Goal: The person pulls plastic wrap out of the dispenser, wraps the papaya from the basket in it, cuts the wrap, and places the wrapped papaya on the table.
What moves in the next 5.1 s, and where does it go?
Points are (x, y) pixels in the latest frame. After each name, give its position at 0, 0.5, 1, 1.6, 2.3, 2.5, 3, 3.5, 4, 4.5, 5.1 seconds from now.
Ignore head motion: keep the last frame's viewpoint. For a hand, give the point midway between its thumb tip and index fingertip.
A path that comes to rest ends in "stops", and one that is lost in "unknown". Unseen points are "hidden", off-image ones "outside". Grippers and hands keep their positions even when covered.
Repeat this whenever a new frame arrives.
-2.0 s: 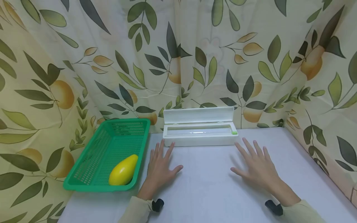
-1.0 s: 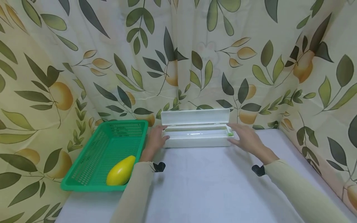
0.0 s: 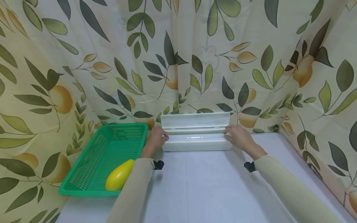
clear plastic wrap: (197, 137) (197, 137) (197, 134) (197, 133) (197, 131) (197, 130) (197, 128) (196, 126) stops
left hand: (174, 138) (174, 135) (173, 132) (172, 127) (170, 122) (170, 121) (168, 120) (166, 118) (165, 116) (163, 117) (161, 117)
right hand: (230, 136) (232, 132) (232, 129) (233, 125) (236, 119) (237, 118) (239, 116) (242, 113) (246, 111) (250, 112) (254, 112)

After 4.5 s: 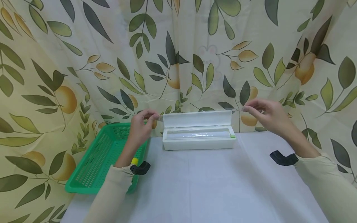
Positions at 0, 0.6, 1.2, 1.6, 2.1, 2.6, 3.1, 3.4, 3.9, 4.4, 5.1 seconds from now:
clear plastic wrap: (200, 123) (200, 123) (202, 127) (203, 139) (204, 152) (204, 166) (203, 172) (202, 172) stops
left hand: (165, 116) (163, 116) (162, 122) (161, 142) (161, 160) (167, 186) (170, 201) (171, 202) (172, 204) (171, 198) (173, 200)
right hand: (251, 110) (255, 110) (262, 117) (267, 143) (272, 170) (267, 194) (258, 200) (254, 198) (247, 204) stops

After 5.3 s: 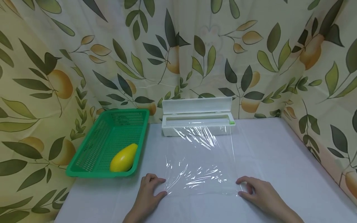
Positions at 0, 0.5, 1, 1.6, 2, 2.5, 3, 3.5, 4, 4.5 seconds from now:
left hand: (172, 186) (173, 188) (172, 183) (168, 162) (163, 160) (156, 151) (142, 137) (142, 146) (140, 153) (140, 153)

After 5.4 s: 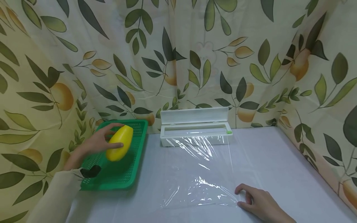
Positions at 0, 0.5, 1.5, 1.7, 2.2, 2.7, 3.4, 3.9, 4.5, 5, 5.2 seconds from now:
yellow papaya: (119, 143) (148, 137) (192, 157) (194, 162) (195, 164) (196, 163) (196, 162) stops
left hand: (130, 135) (159, 129) (206, 151) (207, 157) (208, 160) (210, 160) (203, 157) (183, 190) (172, 204) (170, 198) (170, 187)
right hand: (242, 200) (242, 200) (241, 195) (240, 193) (239, 191) (239, 191) (240, 193) (242, 197) (244, 198) (244, 193) (246, 185)

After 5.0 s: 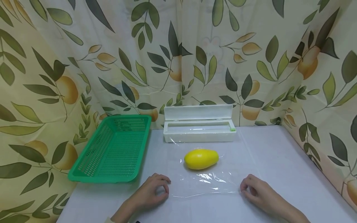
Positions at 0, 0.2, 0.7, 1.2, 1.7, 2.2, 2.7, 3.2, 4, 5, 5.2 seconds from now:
clear plastic wrap: (202, 166) (202, 164) (201, 158) (201, 152) stops
left hand: (174, 193) (173, 183) (175, 158) (175, 146) (175, 142) (174, 148) (175, 150) (175, 151) (174, 149) (202, 154) (201, 153)
right hand: (247, 190) (249, 183) (242, 164) (240, 149) (235, 145) (233, 148) (232, 151) (234, 151) (238, 150) (215, 155) (216, 154)

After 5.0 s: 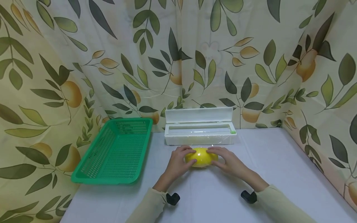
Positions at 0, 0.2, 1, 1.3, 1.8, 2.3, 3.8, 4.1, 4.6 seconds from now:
yellow papaya: (201, 157) (200, 156) (200, 152) (200, 151) (200, 150) (199, 147) stops
clear plastic wrap: (201, 154) (201, 153) (200, 149) (200, 149) (200, 148) stops
left hand: (202, 156) (201, 155) (201, 150) (201, 150) (201, 148) (199, 145) stops
right hand: (215, 157) (217, 156) (214, 151) (213, 150) (214, 149) (213, 145) (223, 139) (227, 136) (234, 132)

